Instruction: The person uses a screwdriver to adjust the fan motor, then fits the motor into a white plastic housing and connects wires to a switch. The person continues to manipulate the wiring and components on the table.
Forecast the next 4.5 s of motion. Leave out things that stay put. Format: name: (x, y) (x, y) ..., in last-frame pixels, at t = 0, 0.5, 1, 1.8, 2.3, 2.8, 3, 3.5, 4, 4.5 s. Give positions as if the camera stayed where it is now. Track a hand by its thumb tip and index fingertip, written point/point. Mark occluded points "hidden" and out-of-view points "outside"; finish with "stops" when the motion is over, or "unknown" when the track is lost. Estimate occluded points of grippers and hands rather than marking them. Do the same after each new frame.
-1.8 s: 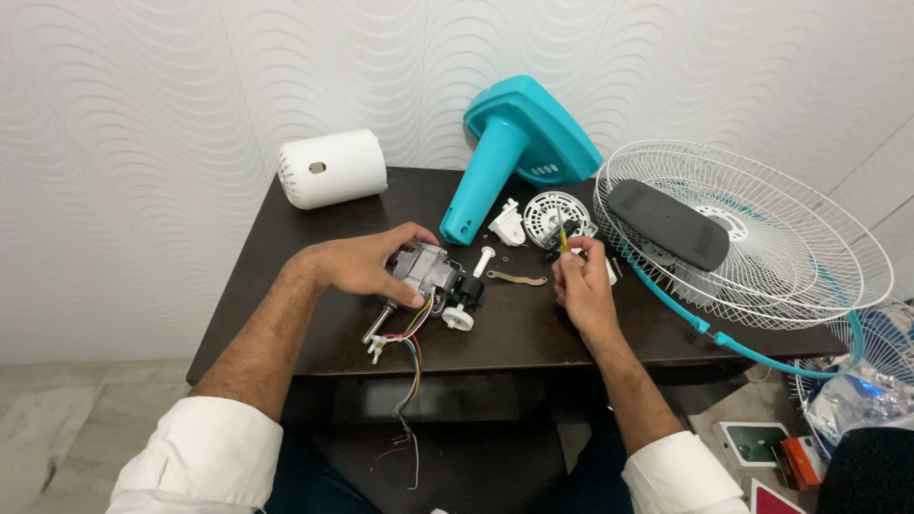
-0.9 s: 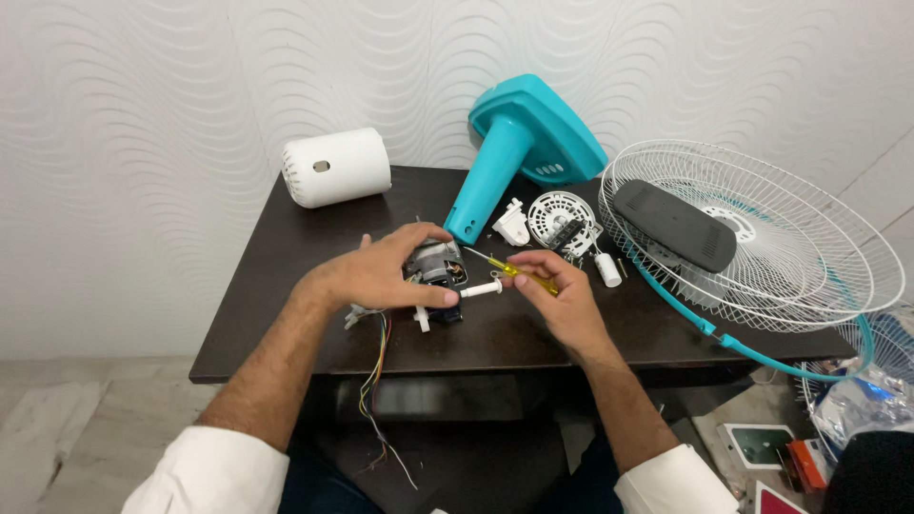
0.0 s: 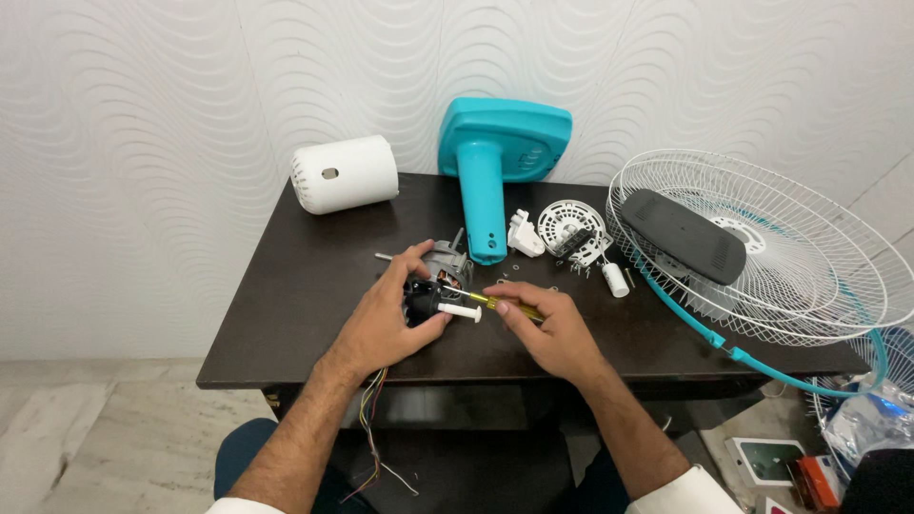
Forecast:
yellow-handled screwdriver: (493, 303) (487, 299) (488, 294) (486, 295) (478, 294) (476, 295) (485, 295) (487, 292) (490, 292) (514, 288)
left hand: (447, 317)/(428, 274) (443, 322)/(431, 254) (439, 320)/(424, 276) (441, 316)/(411, 246) (436, 316)/(422, 281) (437, 317)/(422, 286) (437, 316)/(422, 285) (440, 315)/(419, 280) stops
right hand: (498, 308)/(483, 292) (487, 303)/(508, 324) (478, 303)/(494, 297) (483, 309)/(497, 298) (485, 293)/(491, 290) (481, 299)/(492, 304) (478, 309)/(485, 293) (477, 304)/(491, 290) (477, 297)/(480, 290) (507, 307)/(515, 298)

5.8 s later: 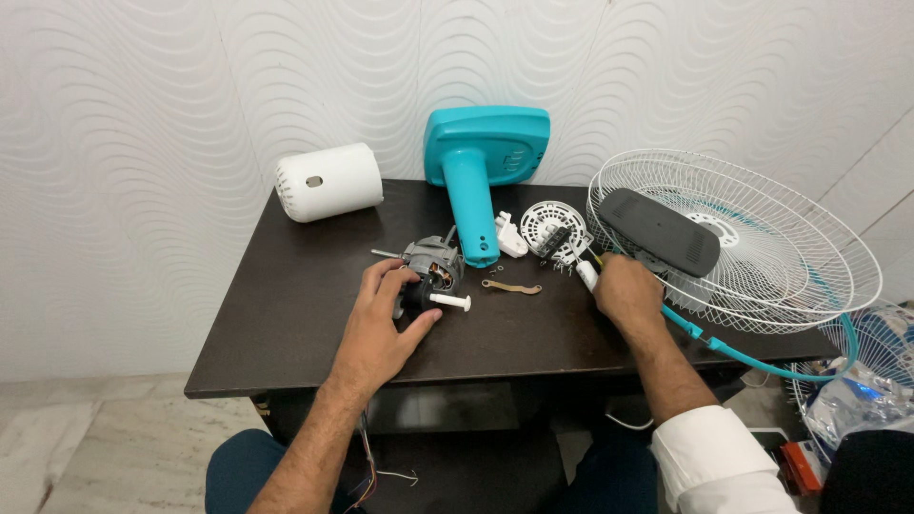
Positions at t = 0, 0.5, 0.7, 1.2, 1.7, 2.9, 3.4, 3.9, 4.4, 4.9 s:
yellow-handled screwdriver: (597, 258) (519, 281) (517, 283) (515, 289) (531, 242) (505, 251) (471, 279) (466, 282) stops
flat metal link arm: (511, 287) (511, 287) (498, 287) (503, 292) (511, 275) (393, 278) (397, 271) (394, 270) (403, 263) (400, 260)
left hand: (437, 316)/(416, 279) (437, 313)/(406, 267) (434, 314)/(403, 266) (434, 312)/(406, 267) (426, 293)/(415, 270) (425, 281)/(415, 277) (425, 277)/(412, 279) (421, 274)/(405, 277) stops
right hand: (599, 276)/(600, 265) (512, 291)/(517, 280) (514, 295)/(521, 285) (518, 307)/(514, 278) (512, 251)/(512, 253) (491, 249)/(497, 263) (453, 280)/(463, 296) stops

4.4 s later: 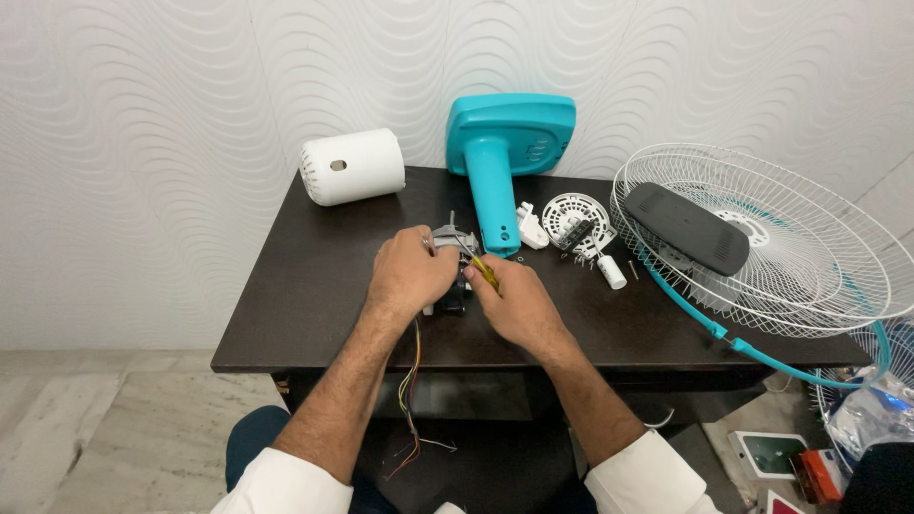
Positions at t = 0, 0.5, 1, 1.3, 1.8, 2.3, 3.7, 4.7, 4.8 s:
flat metal link arm: (428, 244) (424, 241) (419, 237) (404, 253) (409, 262) (413, 265) (419, 269) (378, 253) (364, 239)
left hand: (446, 253)/(433, 269) (446, 255)/(430, 263) (442, 252)/(426, 252) (436, 262)/(433, 262) (440, 264)/(436, 259) (435, 270)/(431, 273) (447, 281)/(448, 275) (413, 248)/(422, 249) (388, 234)/(398, 232)

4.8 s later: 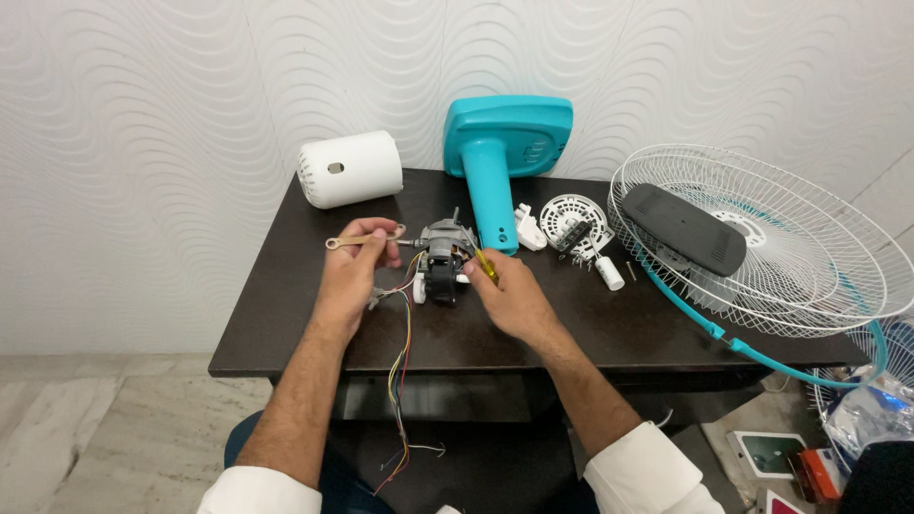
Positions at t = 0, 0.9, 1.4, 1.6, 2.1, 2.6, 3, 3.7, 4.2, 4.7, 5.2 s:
yellow-handled screwdriver: (486, 264) (484, 247) (493, 275) (487, 274) (494, 271) (496, 272) (504, 274) (491, 273) stops
flat metal link arm: (360, 240) (397, 236) (419, 234) (420, 231) (418, 231) (418, 231) (418, 230) (416, 230) (419, 230) hidden hidden
left hand: (384, 236)/(394, 233) (444, 260)/(417, 225) (451, 288)/(430, 247) (450, 287)/(437, 259) (452, 293)/(442, 263) stops
right hand: (465, 266)/(470, 277) (482, 255)/(485, 264) (493, 279)/(495, 279) (497, 278)/(497, 282) (497, 279)/(504, 276) (497, 283)/(509, 274) (499, 288)/(510, 274) (500, 280)/(506, 274) (497, 277)/(508, 286) (494, 286)/(504, 279) (496, 285)/(505, 285)

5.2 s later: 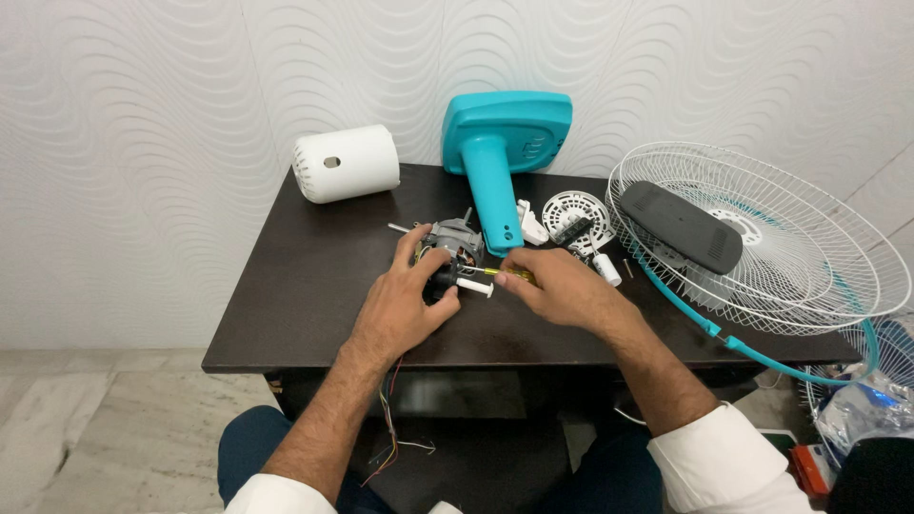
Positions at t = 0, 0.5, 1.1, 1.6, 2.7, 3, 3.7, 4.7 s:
left hand: (453, 295)/(445, 258) (453, 296)/(447, 258) (453, 295)/(447, 257) (453, 295)/(450, 246) (451, 295)/(450, 236) stops

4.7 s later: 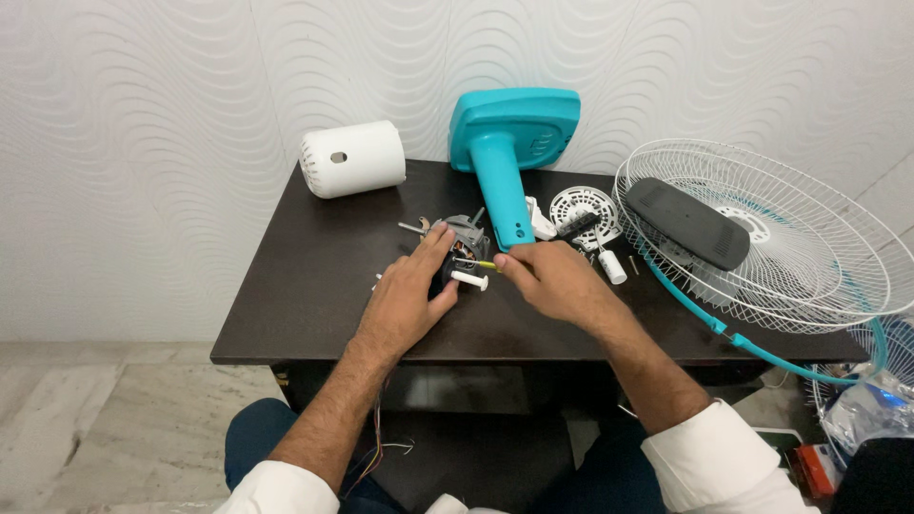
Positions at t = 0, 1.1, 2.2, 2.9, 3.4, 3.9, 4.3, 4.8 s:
fan motor with wires: (458, 248) (454, 252) (454, 250) (431, 242) (425, 212) (437, 203) stops
yellow-handled screwdriver: (491, 264) (501, 271) (494, 277) (502, 258) (558, 259) stops
left hand: (453, 290)/(450, 231) (453, 291)/(443, 233) (456, 290)/(446, 230) (430, 277)/(402, 229) (435, 251)/(398, 205) (392, 180)/(369, 163) (359, 196)/(336, 135) (463, 245)/(467, 193)
right hand: (496, 267)/(511, 275) (491, 282)/(503, 278) (486, 288)/(482, 291) (508, 267)/(503, 272) (557, 269)/(558, 250) (547, 274)/(557, 251) (545, 266)/(556, 245) (514, 273)/(536, 232)

